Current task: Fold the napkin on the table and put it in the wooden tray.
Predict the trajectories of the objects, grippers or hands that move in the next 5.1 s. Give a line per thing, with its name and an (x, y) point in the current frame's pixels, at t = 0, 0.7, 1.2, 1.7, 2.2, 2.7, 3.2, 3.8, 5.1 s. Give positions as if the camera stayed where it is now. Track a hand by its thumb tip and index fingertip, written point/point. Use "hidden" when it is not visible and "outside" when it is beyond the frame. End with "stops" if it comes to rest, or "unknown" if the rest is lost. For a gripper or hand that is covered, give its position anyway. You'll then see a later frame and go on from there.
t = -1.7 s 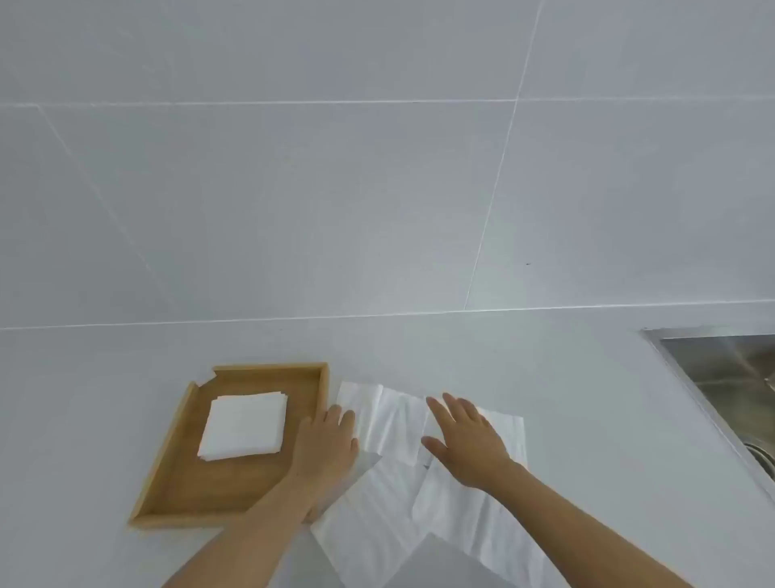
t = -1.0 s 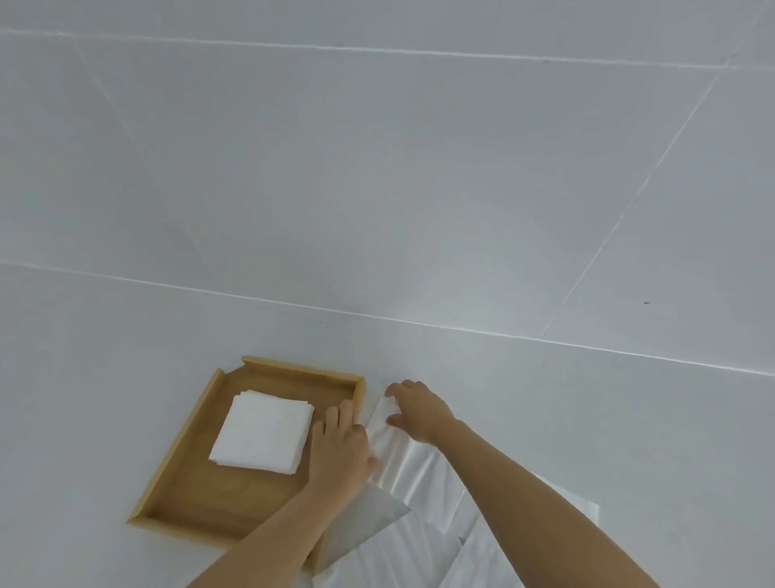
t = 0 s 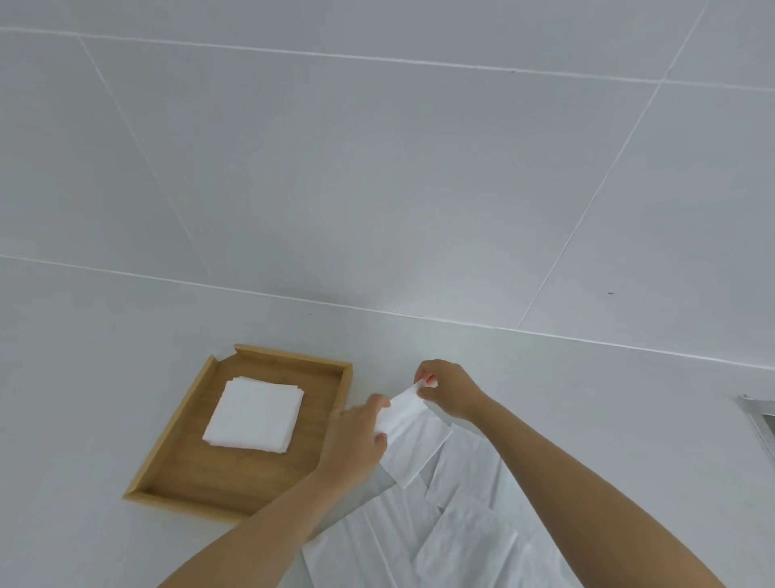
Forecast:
white paper napkin: (412, 434) (411, 441) (397, 422) (279, 393) (256, 414) stops
white paper napkin: (475, 473) (475, 473) (475, 473) (475, 473) (475, 473) (475, 473) (475, 473) (507, 474) (488, 401)
left hand: (382, 421)/(387, 393) (385, 424)/(365, 412) (373, 394)/(373, 400) (261, 366)/(254, 358) (229, 391)/(227, 377) (262, 362)/(255, 336) (427, 415)/(415, 403) (456, 445)/(444, 419) (431, 384)/(440, 385)
right hand: (421, 389)/(415, 389) (418, 402)/(406, 378) (406, 397)/(406, 394) (324, 372)/(324, 371) (298, 399)/(294, 397) (319, 391)/(329, 368) (457, 418)/(462, 396) (461, 442)/(470, 425) (537, 410)/(504, 405)

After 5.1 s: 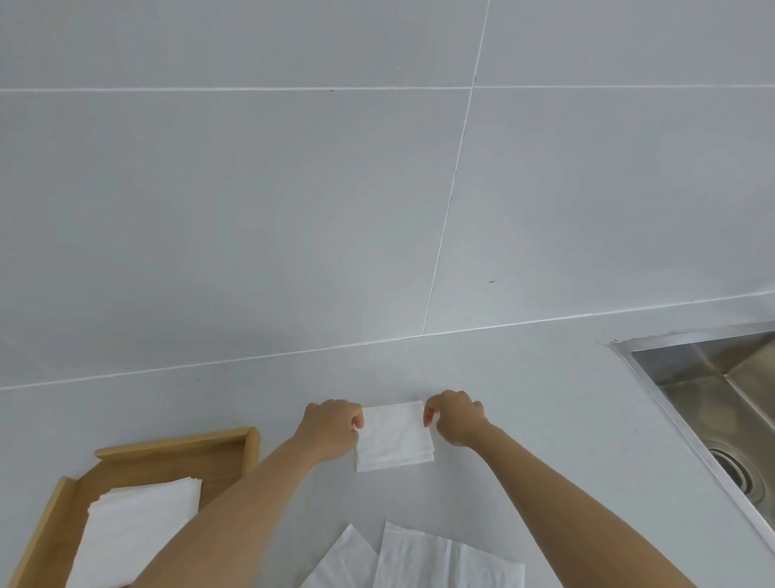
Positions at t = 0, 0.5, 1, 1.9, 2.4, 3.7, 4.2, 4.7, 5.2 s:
white paper napkin: (395, 435) (394, 441) (371, 431) (163, 520) (175, 517) (140, 506) stops
white paper napkin: (446, 564) (446, 564) (446, 564) (446, 564) (446, 564) outside outside outside outside
left hand: (347, 422)/(358, 417) (370, 414)/(364, 398) (339, 416)/(336, 406) (84, 520)/(74, 523) (103, 515)/(102, 495) outside/(370, 568) (405, 569)/(398, 576) outside (433, 577)/(424, 549)
right hand: (454, 414)/(424, 418) (408, 415)/(414, 396) (392, 410)/(402, 407) (181, 499)/(179, 482) (189, 485)/(192, 463) (416, 561)/(424, 560) (469, 539)/(484, 550) (515, 580)/outside (511, 580)/(497, 541)

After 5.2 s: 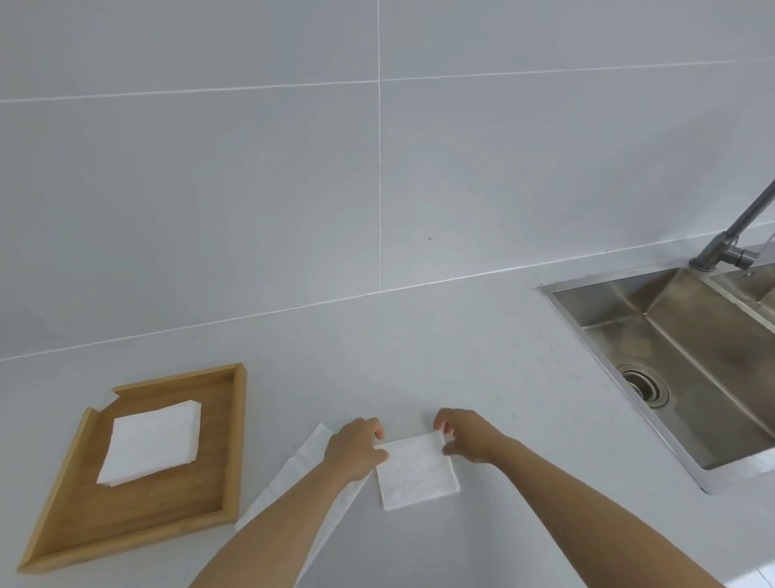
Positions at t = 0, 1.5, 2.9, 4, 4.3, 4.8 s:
white paper napkin: (417, 470) (205, 421) (155, 440) stops
white paper napkin: (297, 481) (297, 481) (297, 481) (308, 528) (315, 508) (305, 538)
left hand: (383, 448)/(379, 434) (165, 421)/(159, 417) (231, 399)/(242, 386) (310, 441)/(321, 441) (308, 430)/(315, 435) (285, 529)/(285, 520)
right hand: (443, 445)/(435, 424) (240, 400)/(228, 399) (295, 412)/(294, 382) (365, 478)/(360, 477) (366, 457)/(359, 446) (338, 545)/(335, 525)

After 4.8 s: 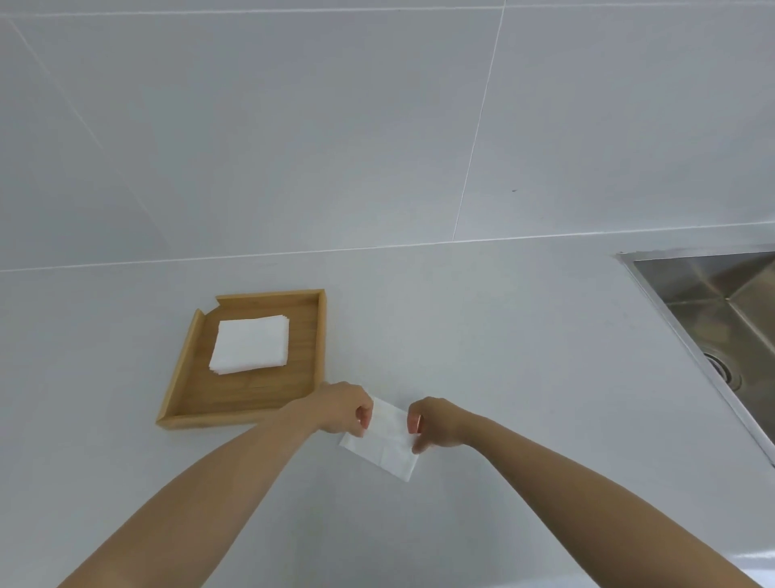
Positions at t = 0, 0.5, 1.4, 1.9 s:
white paper napkin: (383, 439) (383, 438) (315, 339) (250, 338)
left hand: (367, 428)/(364, 423) (375, 404)/(381, 382) (300, 329)/(288, 313) (223, 336)/(226, 328)
right hand: (412, 449)/(408, 434) (410, 429)/(423, 402) (349, 329)/(354, 317) (286, 322)/(278, 316)

